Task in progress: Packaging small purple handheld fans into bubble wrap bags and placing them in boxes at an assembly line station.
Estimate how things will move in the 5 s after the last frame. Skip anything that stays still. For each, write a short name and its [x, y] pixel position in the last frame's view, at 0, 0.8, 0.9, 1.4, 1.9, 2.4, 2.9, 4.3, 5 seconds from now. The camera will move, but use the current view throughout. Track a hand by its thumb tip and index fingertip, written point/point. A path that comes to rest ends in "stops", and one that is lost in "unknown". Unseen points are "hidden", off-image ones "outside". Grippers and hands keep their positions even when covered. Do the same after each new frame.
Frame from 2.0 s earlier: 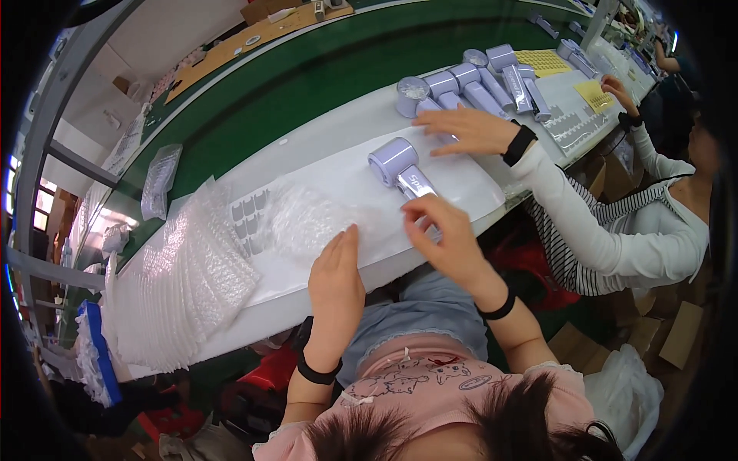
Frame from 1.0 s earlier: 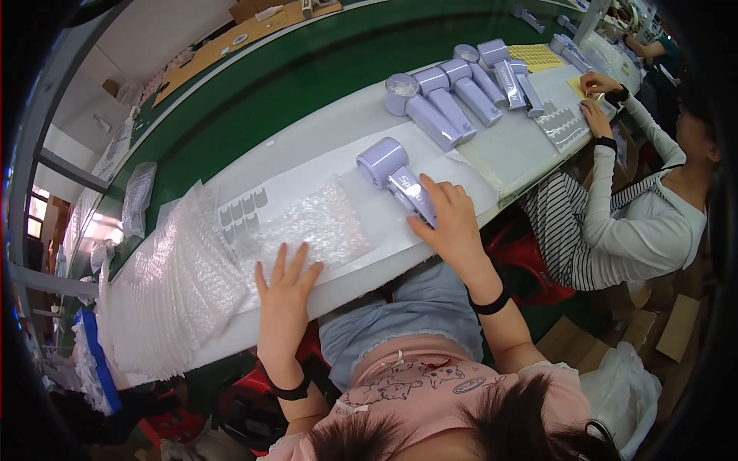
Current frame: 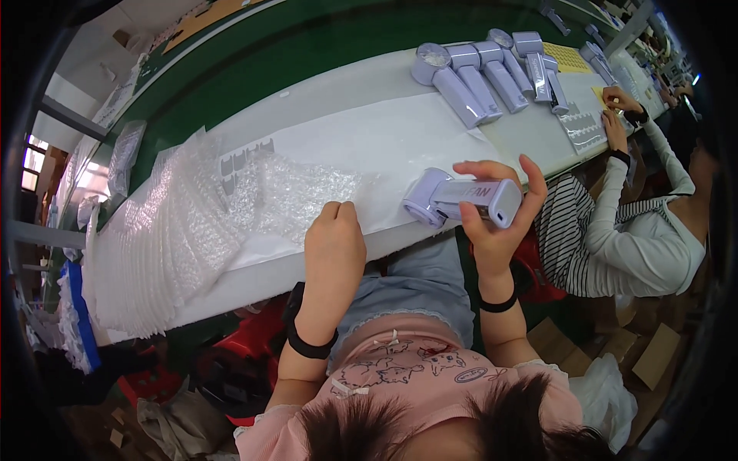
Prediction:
purple handheld fan: [461, 198] [434, 249] [424, 261] [457, 241] [421, 202] [412, 191] [400, 208] [348, 231] [445, 219]
bubble wrap bag: [314, 198] [306, 194] [314, 194] [315, 191] [310, 197] [307, 189] [316, 234] [377, 218] [400, 309]
left hand: [353, 223]/[348, 219] [352, 219]/[345, 218] [357, 220]/[349, 216] [358, 203]/[352, 184] [345, 196]/[341, 186] [343, 190]/[344, 179] [381, 240]/[344, 172] [373, 232]/[337, 187] [387, 271]/[381, 245]
right hand: [463, 201]/[509, 160] [438, 252]/[404, 203] [406, 267]/[373, 213] [466, 248]/[438, 201] [479, 183]/[477, 168] [452, 156]/[452, 153] [394, 209]/[425, 158] [383, 241]/[398, 199] [456, 221]/[465, 141]

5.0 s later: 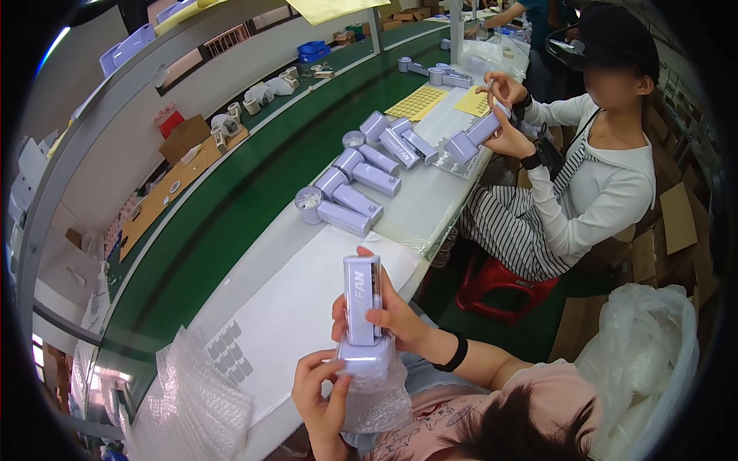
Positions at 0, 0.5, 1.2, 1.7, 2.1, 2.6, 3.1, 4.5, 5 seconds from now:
purple handheld fan: [363, 323] [359, 372] [366, 385] [315, 413] [110, 292] [144, 300] [154, 351] stops
bubble wrap bag: [376, 398] [374, 409] [369, 410] [331, 410] [114, 291] [142, 300] [154, 351] stops
bubble wrap bag: hidden hidden hidden hidden hidden hidden hidden [203, 313] [266, 330]
left hand: [349, 377]/[336, 362] [349, 383]/[339, 388] [384, 414]/[358, 365] [338, 434]/[299, 418] [124, 339]/[117, 310] [183, 291]/[184, 276] [204, 383]/[181, 382] [263, 384]/[267, 365] [319, 360]/[306, 336]
right hand: [366, 321]/[354, 256] [374, 386]/[329, 320] [395, 414]/[359, 370] [386, 390]/[338, 377] [348, 344]/[338, 335] [352, 337]/[345, 336] [356, 336]/[345, 333] [391, 282]/[381, 276] [371, 251]/[358, 234]

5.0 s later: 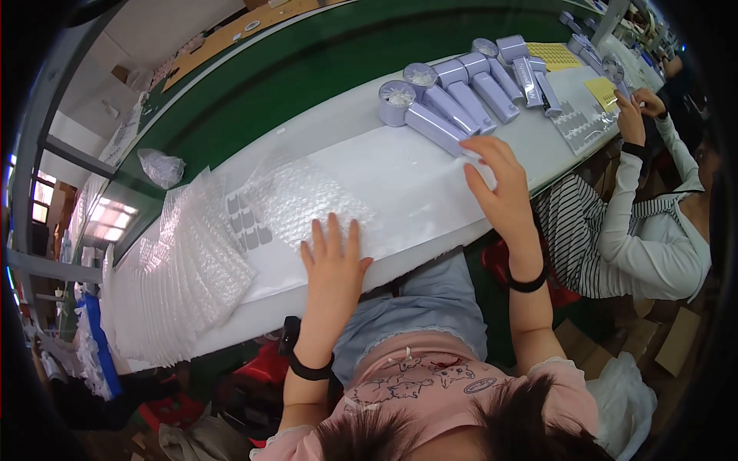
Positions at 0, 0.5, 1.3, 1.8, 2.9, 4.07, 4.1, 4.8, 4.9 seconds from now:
purple handheld fan: [423, 119] [420, 121] [429, 164] [455, 217] [407, 248] [436, 243] [431, 247] [346, 333] [336, 337]
bubble wrap bag: [309, 202] [322, 217] [344, 206] [329, 225] [319, 238] [382, 310] [387, 302] [360, 342] [342, 340]
left hand: [352, 257]/[352, 226] [354, 277]/[357, 255] [373, 253]/[374, 228] [364, 251]/[355, 235] [389, 260]/[366, 217] [386, 309]/[371, 296] [386, 313]/[370, 304] [378, 333]/[340, 264] [335, 334]/[322, 268]
right hand: [472, 168]/[468, 144] [443, 155]/[438, 119] [440, 204]/[446, 162] [473, 256]/[457, 216] [433, 273]/[411, 213] [438, 271]/[455, 174] [437, 280]/[449, 181] [362, 348]/[351, 337] [366, 309]/[359, 302]

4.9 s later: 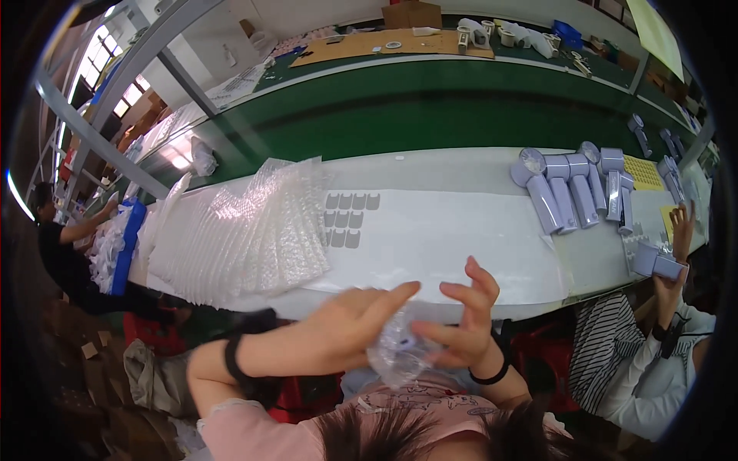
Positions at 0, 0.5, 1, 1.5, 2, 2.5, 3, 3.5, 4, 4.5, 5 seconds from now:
purple handheld fan: [400, 343] [338, 101] [325, 120] stops
bubble wrap bag: [400, 349] [338, 101] [324, 120] stops
purple handheld fan: hidden [516, 189] [516, 189] [516, 189] [516, 189] [516, 189] [506, 188] [515, 233] [524, 243] [519, 236] [480, 308]
bubble wrap bag: hidden hidden hidden [223, 227] [218, 192] [410, 252] [408, 252] [402, 246] [407, 247] stops
left hand: [388, 343]/[410, 286] [359, 112]/[378, 98] [294, 140]/[276, 127] [228, 239]/[222, 232] [200, 219]/[200, 216] [385, 293]/[399, 279] [429, 301]/[429, 275] [414, 286]/[413, 285] [416, 282]/[419, 262] [447, 291]/[450, 277] [431, 280]/[433, 279]
right hand: [421, 334]/[423, 325] [472, 288]/[470, 280] [475, 292]/[472, 284] [467, 289]/[466, 282] [464, 290]/[464, 284] [522, 263]/[530, 239] [513, 222]/[525, 206] [507, 276]/[510, 253] [430, 312]/[420, 293] [516, 268]/[539, 224] [478, 340]/[489, 286]

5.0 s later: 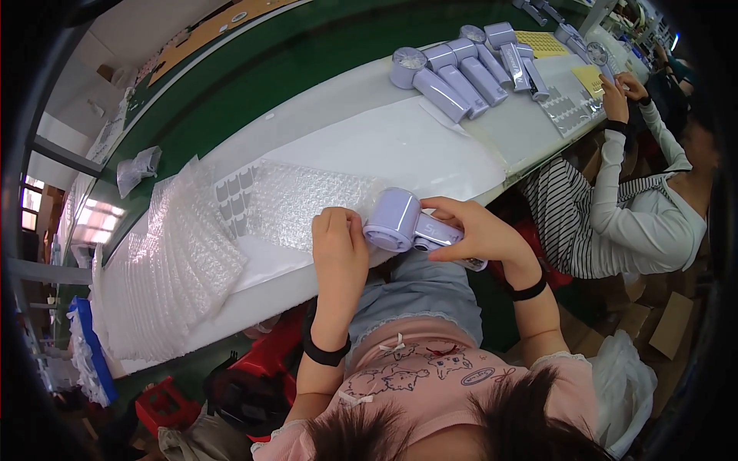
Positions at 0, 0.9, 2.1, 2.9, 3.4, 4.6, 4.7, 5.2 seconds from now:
purple handheld fan: [417, 228] [322, 244] [371, 259] [392, 271] [410, 235] [441, 215] [438, 216] [392, 268]
bubble wrap bag: [314, 205] [359, 206] [357, 217] [412, 209] [376, 256] [423, 283] [416, 273] [394, 294]
left hand: [352, 222]/[354, 221] [371, 255]/[334, 203] [374, 254]/[359, 207] [389, 260]/[368, 216] [384, 257]/[358, 210] [405, 285]/[375, 228] [409, 286]/[373, 217] [399, 297]/[355, 262]
right hand: [433, 262]/[417, 203] [399, 223]/[391, 195] [400, 227]/[403, 229] [398, 217]/[407, 223] [378, 263]/[391, 174] [409, 258]/[436, 156] [403, 264]/[437, 159] [369, 312]/[384, 245]

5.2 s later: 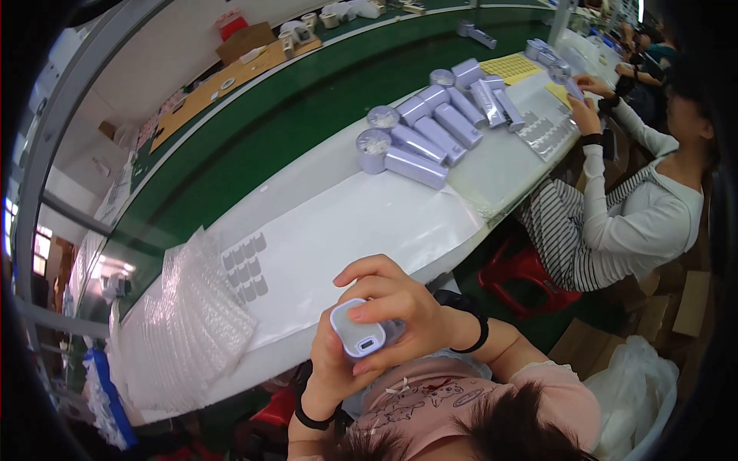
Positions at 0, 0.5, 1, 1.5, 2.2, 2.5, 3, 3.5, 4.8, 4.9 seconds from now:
purple handheld fan: [363, 331] [105, 282] [199, 174] [180, 199] stops
bubble wrap bag: [367, 352] [139, 302] [194, 175] [181, 198] stops
purple handheld fan: [400, 160] [400, 160] [400, 160] [400, 160] [400, 160] [400, 160] [400, 160] [400, 160] [425, 247] [428, 229]
bubble wrap bag: hidden hidden hidden hidden [165, 303] [226, 266] [356, 240] [326, 260] [322, 270] [324, 270]
left hand: [394, 347]/[341, 324] [148, 323]/[114, 314] [236, 174]/[237, 162] [178, 327]/[162, 326] [158, 326]/[153, 325] [251, 343]/[257, 341] [379, 291]/[374, 269] [369, 290]/[362, 276] [363, 275]/[360, 268] [362, 277]/[359, 269]
right hand: [359, 364]/[358, 311] [403, 261]/[394, 249] [402, 256]/[394, 250] [401, 255]/[393, 253] [391, 267]/[385, 261] [408, 264]/[400, 259] [424, 177]/[420, 149] [412, 278]/[394, 272] [434, 288]/[426, 251] [436, 255]/[418, 239]

